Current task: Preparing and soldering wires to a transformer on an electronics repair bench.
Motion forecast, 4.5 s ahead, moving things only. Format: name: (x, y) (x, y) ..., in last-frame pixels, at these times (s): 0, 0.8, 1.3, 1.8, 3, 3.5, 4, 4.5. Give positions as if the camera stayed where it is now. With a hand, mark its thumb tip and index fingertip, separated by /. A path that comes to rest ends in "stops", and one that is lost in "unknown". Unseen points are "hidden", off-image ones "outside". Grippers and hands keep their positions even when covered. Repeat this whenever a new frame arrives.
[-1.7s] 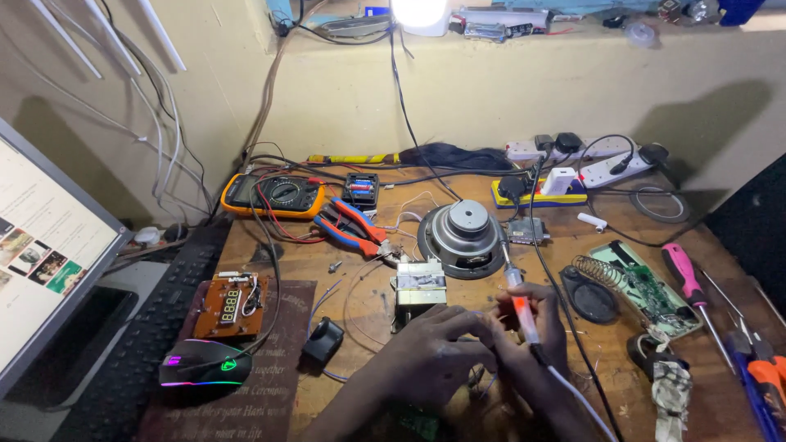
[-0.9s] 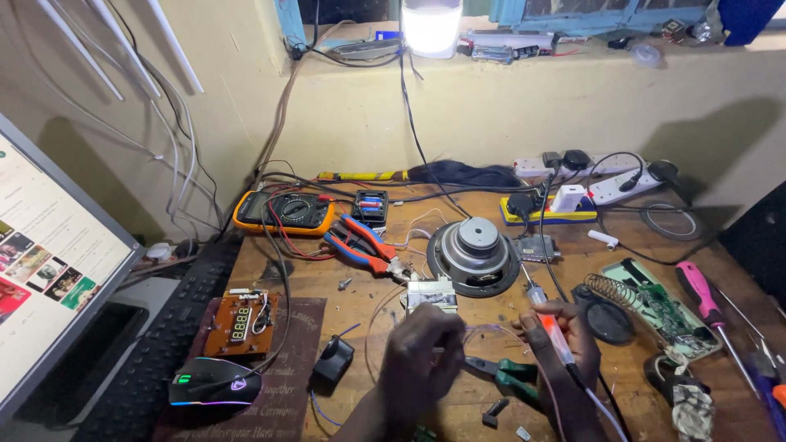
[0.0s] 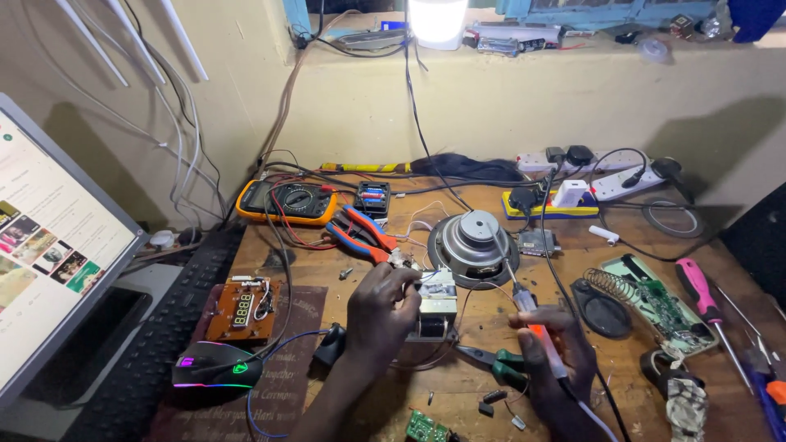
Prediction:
orange and white soldering iron: (536, 324) (517, 349) (519, 349) (523, 347) (513, 354) (519, 351) (525, 347) (518, 348)
right hand: (525, 333)/(523, 324) (507, 339)/(506, 336) (510, 338)/(507, 334) (513, 339)/(513, 335) (503, 349)/(518, 362) (512, 345)/(524, 352) stops

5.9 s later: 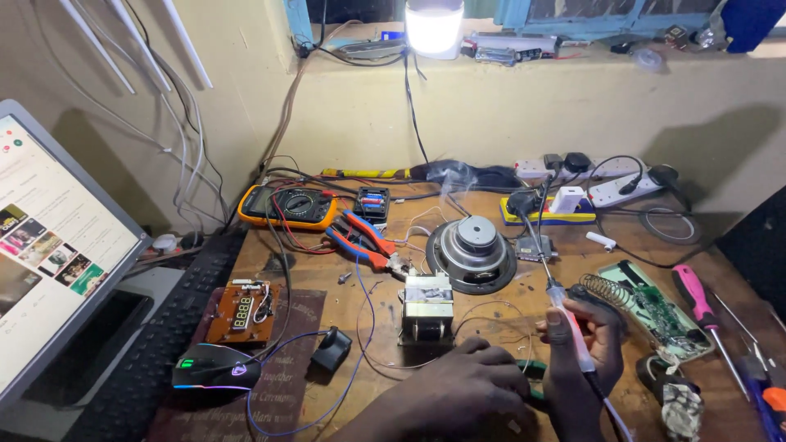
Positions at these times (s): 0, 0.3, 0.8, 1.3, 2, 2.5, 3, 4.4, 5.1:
orange and white soldering iron: (569, 319) (568, 319) (569, 319) (570, 321) (557, 319) (556, 319) (558, 320) (516, 343) (539, 324)
thin copper-brown wire: (405, 367) (405, 367) (379, 369) (382, 368) (367, 370) (363, 369) (356, 376) (443, 349) (443, 352)
left hand: (505, 419)/(525, 415) (503, 428)/(528, 426) (475, 407)/(502, 397) (477, 419)/(498, 419) (474, 404)/(493, 403) (474, 408)/(490, 405) (480, 361)/(485, 360) (429, 284)/(428, 275) (433, 283)/(435, 273)
right hand: (554, 308)/(566, 303) (556, 308)/(567, 303) (561, 310)/(568, 304) (563, 308)/(569, 303) (548, 308)/(555, 302) (548, 308)/(555, 302) (549, 308)/(555, 300) (509, 340)/(510, 339) (527, 324)/(535, 309)

